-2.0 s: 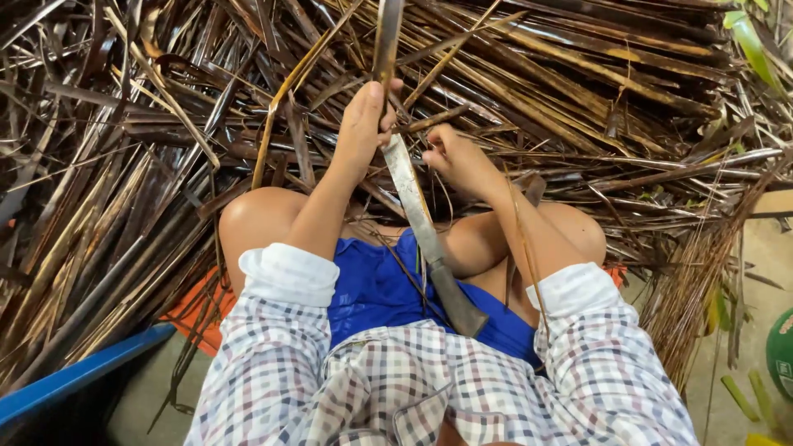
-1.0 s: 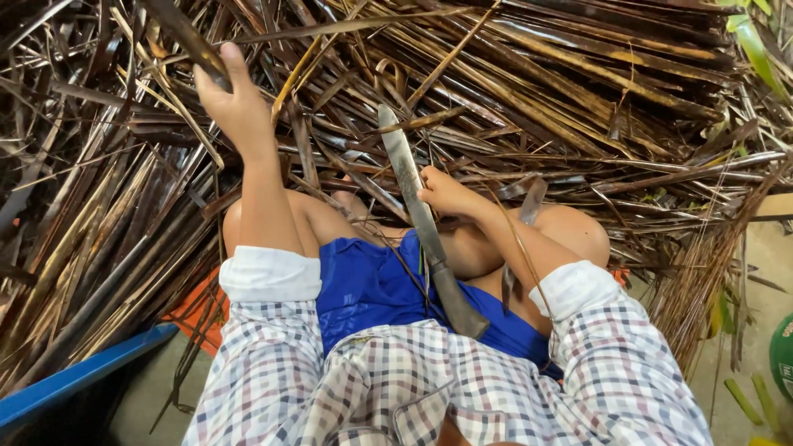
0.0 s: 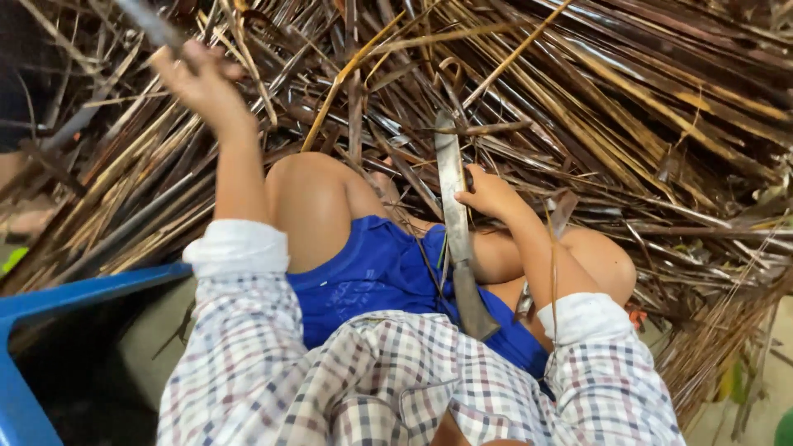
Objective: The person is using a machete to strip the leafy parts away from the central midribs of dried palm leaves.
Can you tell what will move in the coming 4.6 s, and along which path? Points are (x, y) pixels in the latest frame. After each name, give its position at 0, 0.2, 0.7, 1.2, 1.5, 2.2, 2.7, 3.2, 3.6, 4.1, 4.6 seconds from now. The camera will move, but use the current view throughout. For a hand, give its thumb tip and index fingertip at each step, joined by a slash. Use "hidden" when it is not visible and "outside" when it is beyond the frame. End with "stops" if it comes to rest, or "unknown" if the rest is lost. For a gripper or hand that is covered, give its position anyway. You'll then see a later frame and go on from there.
machete: (457, 228) (457, 228) (457, 228) (457, 228) (457, 228) (457, 228) (457, 223) (488, 174) (530, 166) (458, 200) (459, 211)
dried palm leaf: (151, 25) (95, 46) (133, 122) (178, 85) (124, 86) (145, 113) (155, 92) (282, 14) (345, 36) (330, 54) (225, 140)
left hand: (189, 43)/(183, 44) (136, 74)/(139, 73) (222, 185)/(217, 189) (239, 149)/(219, 133) (172, 122)/(150, 112) (216, 114)/(129, 129) (249, 110)/(174, 102) (338, 61)/(321, 41) (392, 89)/(391, 71) (397, 96)/(396, 90) (389, 98)/(376, 85)
right hand: (455, 197)/(467, 165) (460, 195)/(468, 170) (459, 192)/(471, 164) (466, 173)/(469, 172) (463, 188)/(470, 165) (498, 159)/(503, 168) (450, 179)/(462, 170) (484, 149)/(483, 146) (536, 130)/(533, 131) (451, 180)/(438, 167) (446, 182)/(438, 173)

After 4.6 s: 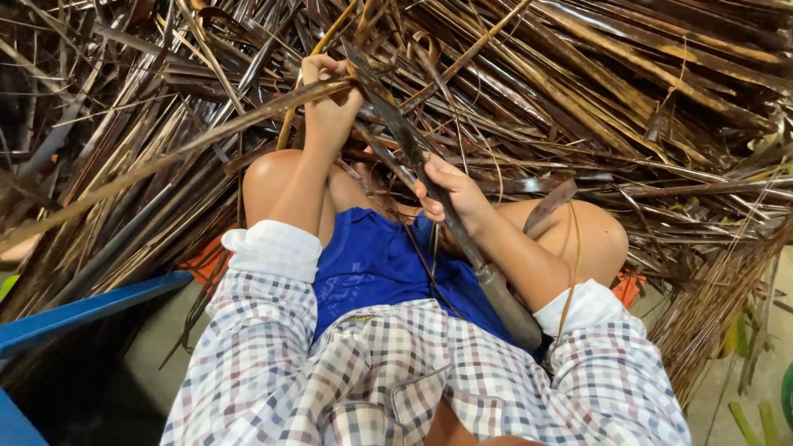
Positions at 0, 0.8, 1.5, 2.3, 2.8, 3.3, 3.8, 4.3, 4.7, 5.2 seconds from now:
machete: (440, 198) (438, 196) (447, 165) (458, 198) (446, 211) (426, 222) (496, 171) (557, 160) (606, 169) (588, 158)
dried palm leaf: (186, 149) (182, 88) (185, 117) (183, 114) (225, 88) (340, 68) (447, 49) (499, 52) (533, 39) (525, 87)
left hand: (356, 85)/(339, 73) (343, 66)/(345, 76) (332, 67)/(324, 70) (337, 74)/(333, 80) (250, 51)/(271, 47) outside (447, 78)/(444, 93) (458, 96)/(456, 82) (481, 94)/(479, 92) (463, 147)/(460, 141)
right hand: (426, 168)/(418, 159) (425, 164)/(418, 157) (443, 150)/(434, 140) (438, 146)/(433, 149) (436, 159)/(430, 165) (416, 171)/(415, 173) (502, 119)/(498, 119) (598, 116)/(588, 114) (664, 133)/(653, 119) (652, 97)/(614, 100)

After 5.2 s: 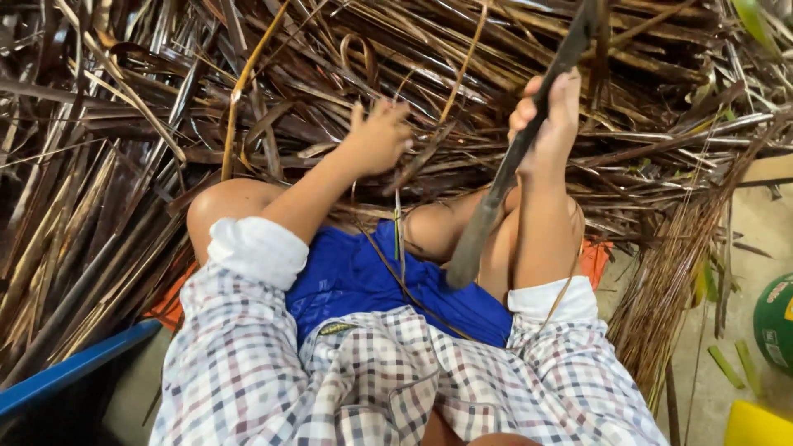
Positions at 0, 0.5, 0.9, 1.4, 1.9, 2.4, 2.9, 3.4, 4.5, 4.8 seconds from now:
machete: (523, 140) (404, 161) (412, 164) (405, 161) (409, 163) (403, 165) (405, 158) (457, 154) (525, 142) (526, 135)
dried palm leaf: (461, 74) (445, 56) (448, 60) (446, 64) (520, 82) (440, 68) (448, 66) (435, 100) (340, 116) (547, 122)
left hand: (411, 144)/(408, 137) (387, 135)/(404, 135) (385, 132)/(402, 132) (366, 148)/(383, 131) (365, 138)/(373, 140) (368, 136)/(383, 134) (382, 127)/(382, 132) (385, 129)/(385, 153) outside/(10, 177) (73, 150)/(79, 141)
right hand: (576, 69)/(542, 77) (401, 142)/(414, 114) (411, 145)/(413, 107) (407, 149)/(400, 124) (411, 150)/(403, 132) (403, 155)/(394, 125) (407, 147)/(406, 108) (454, 111)/(455, 83) (572, 73)/(570, 67) (582, 72)/(589, 63)

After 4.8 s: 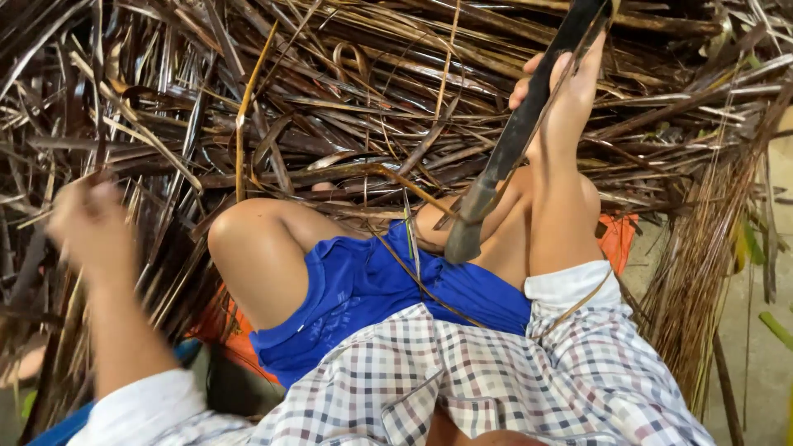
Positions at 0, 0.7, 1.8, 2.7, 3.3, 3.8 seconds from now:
machete: (525, 121) (387, 122) (383, 122) (371, 130) (357, 135) (363, 132)
dried palm leaf: (545, 105) (406, 100) (428, 66) (484, 61) (476, 65) (487, 66)
left hand: (102, 193)/(107, 184) (377, 126)/(389, 108) (55, 45)/(42, 56) (363, 144)/(374, 129) (353, 160)/(371, 161) (350, 156)/(365, 146)
right hand: (574, 50)/(582, 39) (406, 150)/(426, 78) (386, 137)/(381, 131) (394, 177)/(399, 115) (386, 186)/(387, 123) (390, 177)/(393, 117)

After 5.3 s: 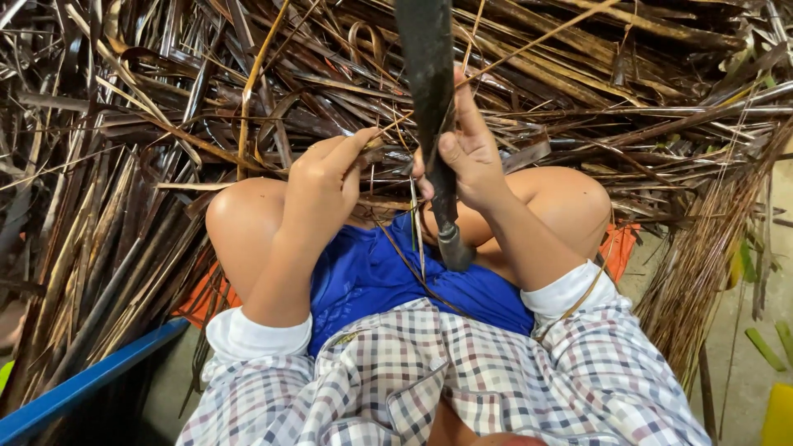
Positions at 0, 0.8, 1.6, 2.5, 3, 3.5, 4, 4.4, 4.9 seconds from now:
machete: (432, 111) (480, 111) (493, 113) (495, 113) (494, 112) (497, 111) (517, 112) (448, 102) (410, 101)
dried palm leaf: (502, 62) (438, 96) (407, 101) (346, 124) (291, 149) (248, 171) (28, 259) (299, 89) (452, 58)
left hand: (348, 162)/(371, 131) (281, 156)/(297, 148) (191, 191)/(203, 181) (67, 253)/(95, 224) (1, 275)/(16, 261) outside outside (295, 134)/(304, 110) (406, 130)/(415, 137)
right hand: (443, 142)/(458, 74) (485, 115)/(510, 57) (508, 94)/(531, 46) (511, 88)/(537, 39) (508, 86)/(535, 39) (511, 83)/(539, 38) (545, 72)/(576, 26) (454, 126)/(479, 55) (427, 149)/(439, 83)

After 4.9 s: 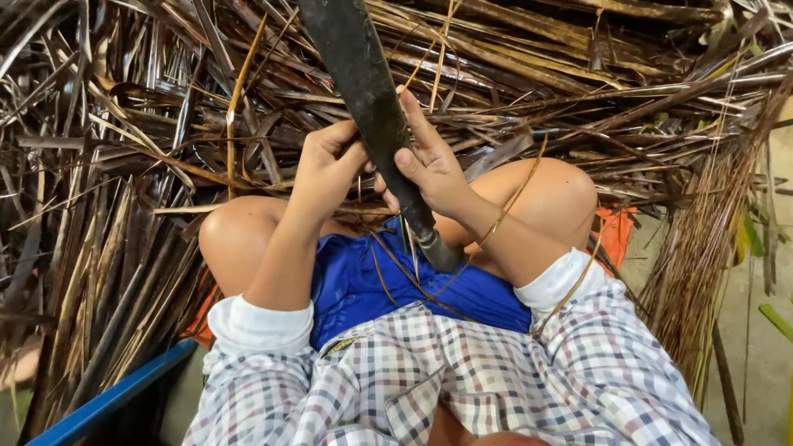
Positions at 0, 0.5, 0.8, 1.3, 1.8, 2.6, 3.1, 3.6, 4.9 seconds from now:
machete: (378, 114) (415, 114) (383, 115) (421, 113) (421, 114) (429, 110) (441, 111) (437, 113) (445, 110)
dried palm leaf: (415, 68) (380, 129) (419, 104) (385, 135) (383, 129) (400, 127) (364, 145) (323, 162) (289, 168)
left hand: (379, 142)/(387, 148) (328, 180)/(349, 176) (345, 174)/(364, 178) (294, 201)/(312, 205) (306, 202)/(312, 163) (352, 150)/(359, 143) (274, 189)/(287, 185) (232, 209)/(246, 210) (122, 254)/(134, 251)
right hand: (400, 159)/(405, 94) (424, 142)/(436, 77) (402, 162)/(403, 94) (430, 140)/(440, 75) (428, 137)/(440, 73) (437, 137)/(449, 74) (445, 125)/(458, 66) (442, 126)/(457, 67) (449, 115)/(463, 58)

